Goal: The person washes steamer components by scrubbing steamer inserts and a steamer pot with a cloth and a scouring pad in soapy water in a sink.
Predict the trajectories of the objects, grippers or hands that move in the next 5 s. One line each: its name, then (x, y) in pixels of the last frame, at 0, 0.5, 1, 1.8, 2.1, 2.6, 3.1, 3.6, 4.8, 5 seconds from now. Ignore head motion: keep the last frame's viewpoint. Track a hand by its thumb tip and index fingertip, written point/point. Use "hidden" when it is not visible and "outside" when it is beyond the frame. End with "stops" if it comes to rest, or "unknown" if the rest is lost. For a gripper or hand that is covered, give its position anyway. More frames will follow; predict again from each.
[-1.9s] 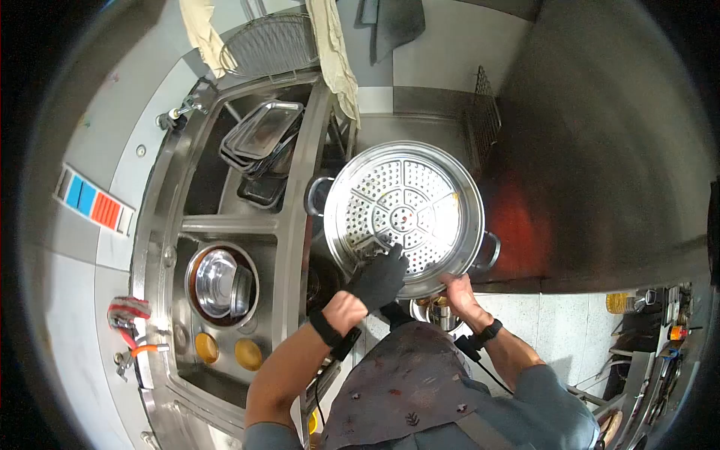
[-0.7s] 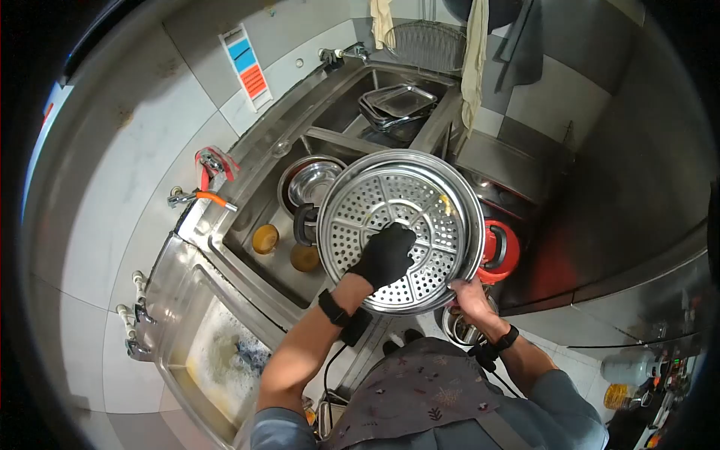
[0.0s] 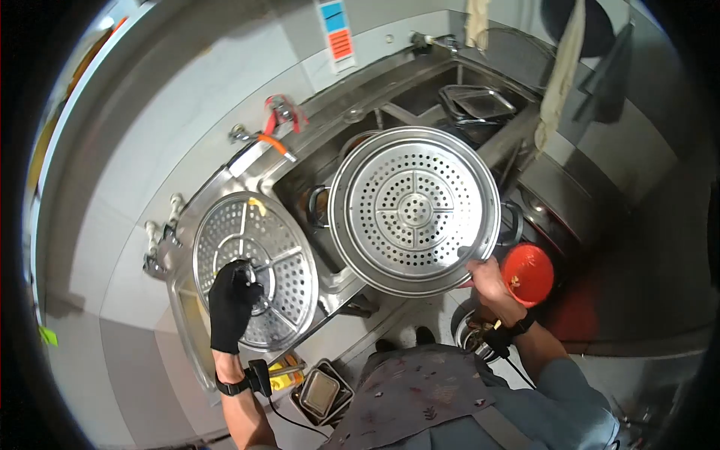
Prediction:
round perforated steel steamer plate: (254, 271) (221, 313) (236, 310) (242, 316) (242, 312) (222, 316) (214, 319) (207, 327) (200, 334) (198, 335)
steel steamer pot with black handles: (414, 210) (358, 208) (319, 223) (295, 235) (290, 238) (301, 243) (271, 219) (259, 215) stops
left hand: (255, 291)/(245, 269) (230, 314)/(222, 305) (242, 311)/(240, 305) (250, 312)/(244, 300) (237, 316)/(236, 305) (216, 313)/(217, 302) (207, 320)/(208, 314) (208, 336)/(209, 327) (204, 348)/(202, 339) (204, 352)/(201, 342)
right hand: (466, 262)/(459, 253) (405, 258)/(401, 245) (357, 274)/(356, 264) (330, 279)/(328, 270) (322, 280)/(321, 273) (332, 269)/(337, 268) (283, 233)/(296, 240) (248, 308)/(249, 297) (275, 311)/(280, 306) (249, 294)/(251, 282)

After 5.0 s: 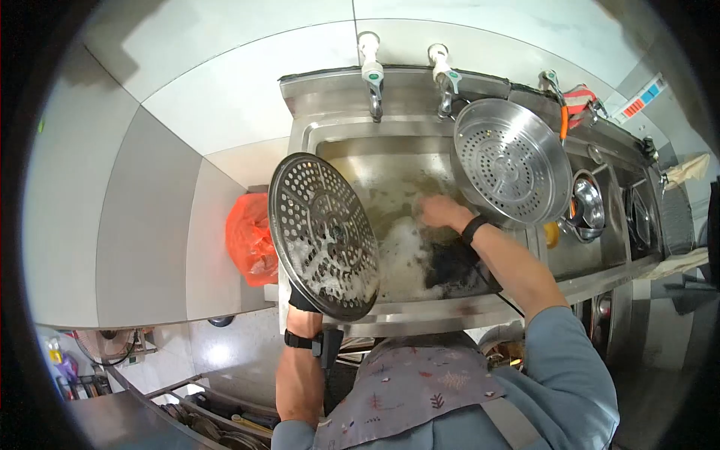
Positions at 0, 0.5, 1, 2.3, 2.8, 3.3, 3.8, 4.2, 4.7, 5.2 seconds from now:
round perforated steel steamer plate: (326, 236) (304, 255) (322, 244) (379, 228) (414, 226) hidden hidden hidden hidden hidden
steel steamer pot with black handles: (511, 162) (511, 162) (511, 162) (511, 162) (511, 162) (505, 170) (434, 201) (408, 220) (406, 217) (405, 236)
gray cloth with green scouring pad: (452, 264) hidden hidden (455, 273) (500, 266) (544, 284) (543, 300) (540, 268) (473, 220) (435, 210)
left hand: (324, 268)/(321, 247) (315, 310)/(308, 290) (322, 292)/(317, 271) (377, 218)/(377, 208) (439, 187)/(432, 188) (462, 185)/(464, 188) (390, 249)/(390, 241) (379, 264)/(376, 253) (356, 203)/(340, 177) (355, 206)/(342, 193)
right hand: (421, 222)/(423, 206) (371, 245)/(368, 235) (435, 254)/(415, 241) (448, 266)/(449, 267) (492, 260)/(485, 249) (521, 281)/(514, 271) (522, 292)/(512, 281) (522, 246)/(511, 226) (458, 205)/(452, 195) (433, 220)/(448, 200)

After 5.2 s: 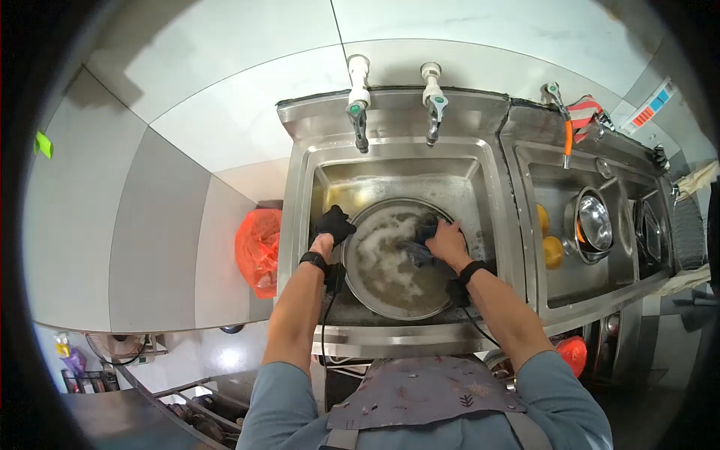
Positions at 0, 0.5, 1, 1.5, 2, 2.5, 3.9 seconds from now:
gray cloth with green scouring pad: (425, 237) (380, 233) (381, 289) (382, 243) (411, 267) (377, 264) (375, 270)
left hand: (352, 229)/(340, 215) (355, 223)/(347, 220) (354, 223)/(346, 224) (347, 242)/(339, 235) (348, 237)/(335, 234) (347, 237)/(337, 236) (344, 246)/(334, 245)
right hand: (429, 244)/(445, 223) (374, 241)/(378, 217) (377, 288)/(366, 280) (391, 228)/(379, 221) (430, 273)/(429, 270) (378, 272)/(365, 260) (369, 266)/(357, 261)

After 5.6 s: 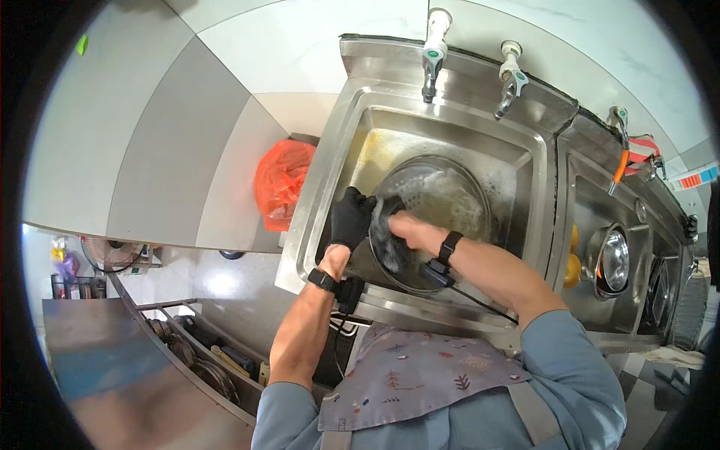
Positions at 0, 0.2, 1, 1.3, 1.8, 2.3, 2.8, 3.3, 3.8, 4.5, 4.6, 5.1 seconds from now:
steel steamer pot with black handles: (430, 225) (428, 224) (433, 224) (432, 221) (442, 211) (438, 213) (437, 216) (433, 225) (428, 227) (435, 226) (434, 226) (437, 221)
gray cloth with green scouring pad: (388, 233) (389, 212) (417, 169) (434, 165) (393, 210) (444, 180) (471, 225) (430, 264) (392, 217) (406, 263) (410, 254) (447, 191)
left hand: (373, 200)/(360, 199) (367, 198)/(357, 202) (369, 191)/(363, 201) (371, 190)/(364, 199) (369, 193)/(365, 199) (373, 196)/(369, 199) (372, 190)/(367, 193) (370, 190)/(365, 198) (360, 189)/(362, 198) (360, 204)/(363, 183) (363, 205)/(365, 190) (375, 198)/(370, 198)
right hand: (377, 232)/(385, 233) (391, 195)/(386, 204) (432, 163)/(432, 165) (451, 162)/(447, 161) (397, 205)/(390, 193) (458, 167)/(448, 158) (482, 226)/(480, 216) (436, 262)/(442, 269) (395, 199)/(389, 202) (412, 261)/(392, 256) (418, 243)/(397, 239) (457, 192)/(451, 188)

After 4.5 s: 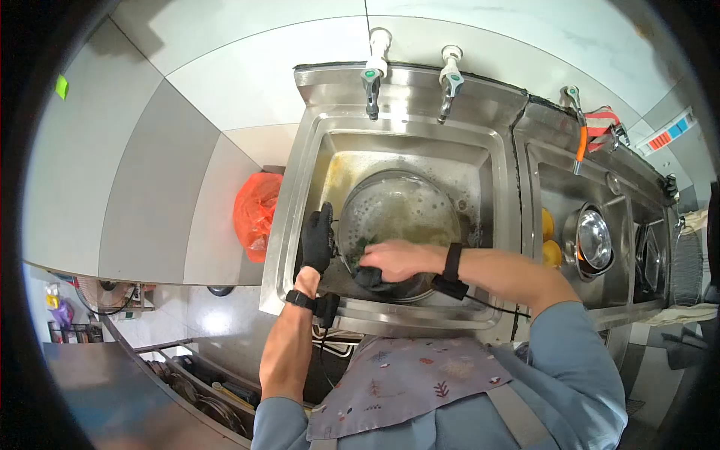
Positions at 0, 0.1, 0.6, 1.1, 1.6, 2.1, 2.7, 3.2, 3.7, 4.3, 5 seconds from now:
steel steamer pot with black handles: (401, 234) (399, 235) (401, 229) (399, 228) (401, 228) (396, 228) (395, 232) (394, 231) (399, 231) (405, 234) (404, 215)
gray cloth with green scouring pad: (377, 273) (378, 263) (408, 200) (427, 236) (373, 242) (411, 228) (374, 233) (424, 217) (379, 273) (404, 166) (447, 151)
left hand: (327, 223)/(327, 204) (329, 224)/(330, 210) (339, 215)/(335, 217) (338, 213)/(332, 218) (340, 211)/(334, 212) (338, 212)/(332, 217) (340, 213)/(333, 217) (336, 215)/(332, 220) (335, 206)/(340, 207) (351, 199)/(350, 198) (368, 182)/(359, 178)
right hand: (383, 270)/(362, 268) (385, 252)/(364, 251) (418, 199)/(411, 196) (426, 254)/(410, 245) (364, 212)/(347, 201) (416, 252)/(405, 219) (372, 224)/(355, 220) (436, 236)/(432, 223) (389, 281)/(386, 285) (430, 153)/(419, 162) (469, 162)/(484, 157)

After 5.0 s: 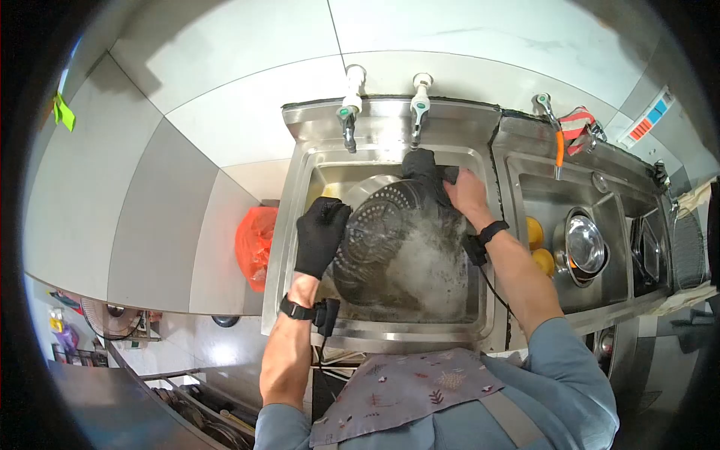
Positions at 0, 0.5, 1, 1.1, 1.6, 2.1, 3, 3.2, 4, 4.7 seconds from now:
steel steamer pot with black handles: (382, 237) (368, 245) (363, 247) (369, 248) (391, 251) (405, 256) (417, 260) (400, 228) (379, 245) (360, 243)
gray cloth with green scouring pad: (425, 174) (443, 216) (447, 229) (435, 213) (369, 229) (393, 218) (436, 247) (439, 276) (397, 231) (414, 217)
left hand: (347, 210)/(340, 207) (320, 256)/(315, 249) (316, 256)/(313, 251) (325, 255)/(319, 250) (352, 224)/(350, 218) (341, 209)/(341, 221) (384, 243)/(378, 232) (376, 247)/(358, 200) (353, 284)/(354, 252) (318, 275)/(315, 254)
right hand: (447, 183)/(461, 176) (448, 238)/(431, 219) (443, 228)/(438, 210) (435, 217)/(429, 198) (381, 237)/(364, 222) (406, 230)/(395, 207) (449, 241)/(442, 213) (454, 252)/(454, 224) (403, 193)/(392, 183) (420, 185)/(405, 196)

